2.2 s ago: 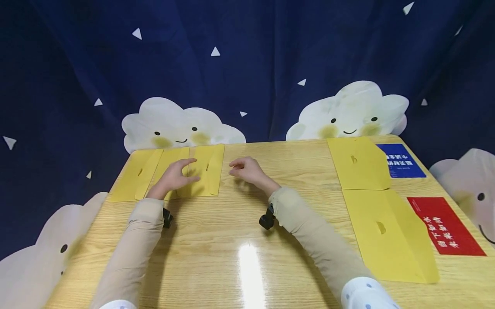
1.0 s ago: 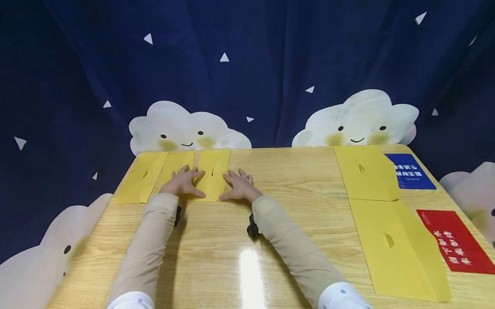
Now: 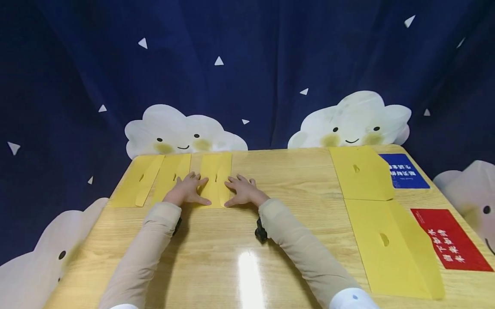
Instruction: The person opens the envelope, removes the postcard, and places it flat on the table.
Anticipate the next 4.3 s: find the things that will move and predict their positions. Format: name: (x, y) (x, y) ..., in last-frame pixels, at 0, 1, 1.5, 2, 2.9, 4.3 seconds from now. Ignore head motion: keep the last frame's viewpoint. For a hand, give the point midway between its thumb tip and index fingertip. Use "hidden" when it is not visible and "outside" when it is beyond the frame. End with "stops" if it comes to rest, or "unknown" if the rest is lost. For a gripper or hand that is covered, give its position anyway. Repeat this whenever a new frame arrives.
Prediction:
yellow envelope: (215, 179) (222, 186) (227, 189) (231, 193) (239, 200) (260, 220)
left hand: (212, 189) (219, 196) (224, 199) (229, 203) unknown

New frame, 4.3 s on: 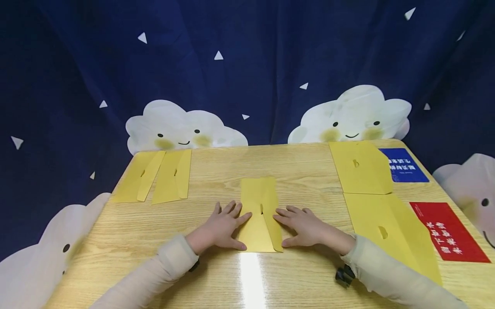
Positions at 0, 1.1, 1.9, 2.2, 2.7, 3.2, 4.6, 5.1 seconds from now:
yellow envelope: (260, 214) (271, 224) (274, 226) (274, 225) (275, 224) stops
right hand: (279, 229) (277, 221) (280, 222) (281, 221) (281, 219) (290, 216) (302, 225) (302, 225)

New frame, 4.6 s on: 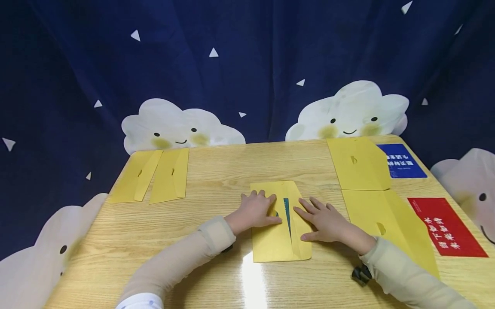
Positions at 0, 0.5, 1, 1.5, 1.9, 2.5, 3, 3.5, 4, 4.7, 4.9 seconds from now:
dark green postcard with white lettering: (287, 213) (287, 213) (287, 213) (287, 213) (287, 214) (290, 218) (291, 218) (292, 217) (294, 216) (299, 217) (301, 217)
left hand: (280, 209) (280, 204) (278, 201) (276, 199) (277, 199) (276, 200) (276, 201) (277, 202) stops

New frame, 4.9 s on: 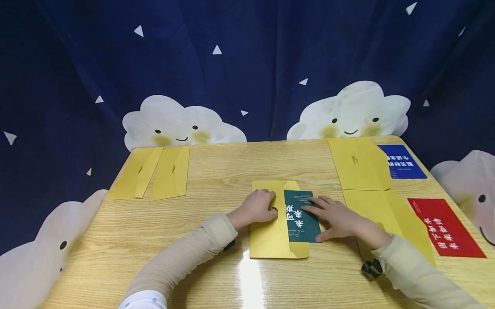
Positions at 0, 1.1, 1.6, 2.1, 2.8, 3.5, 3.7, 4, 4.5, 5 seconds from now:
dark green postcard with white lettering: (302, 216) (306, 214) (307, 215) (312, 212) (321, 208) (329, 204) (331, 205) (333, 205) (336, 203) (333, 198)
left hand: (276, 204) (274, 208) (275, 209) (274, 208) (277, 206) (273, 208) (268, 212) (262, 226) (262, 244) (264, 241)
right hand: (310, 222) (318, 214) (315, 209) (323, 205) (334, 200) (343, 198) (345, 198) (348, 199) (350, 198) (347, 193)

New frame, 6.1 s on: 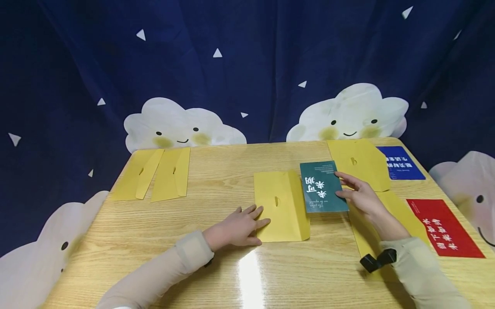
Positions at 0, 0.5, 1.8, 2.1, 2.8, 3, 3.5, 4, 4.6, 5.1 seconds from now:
yellow envelope: (280, 205) (281, 202) (280, 187) (281, 183) (283, 174) (284, 172) (285, 167) stops
dark green postcard with white lettering: (323, 186) (323, 183) (324, 169) (324, 167) (327, 159) (327, 159) (321, 160) stops
left hand: (268, 232) (269, 227) (271, 209) unknown
right hand: (338, 181) (337, 178) (339, 166) (339, 164) (340, 156) (341, 156) (335, 156) (335, 156) (340, 155) (328, 164)

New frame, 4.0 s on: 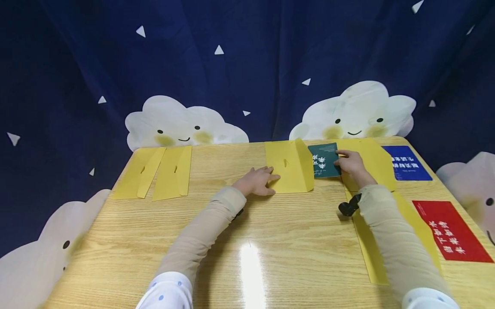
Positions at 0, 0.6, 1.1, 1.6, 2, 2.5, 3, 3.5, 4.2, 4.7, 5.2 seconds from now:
right hand: (339, 156) (345, 155) (332, 164) (315, 180) (301, 190) (283, 197) (262, 202) (238, 204) (217, 195) (205, 186) (189, 194)

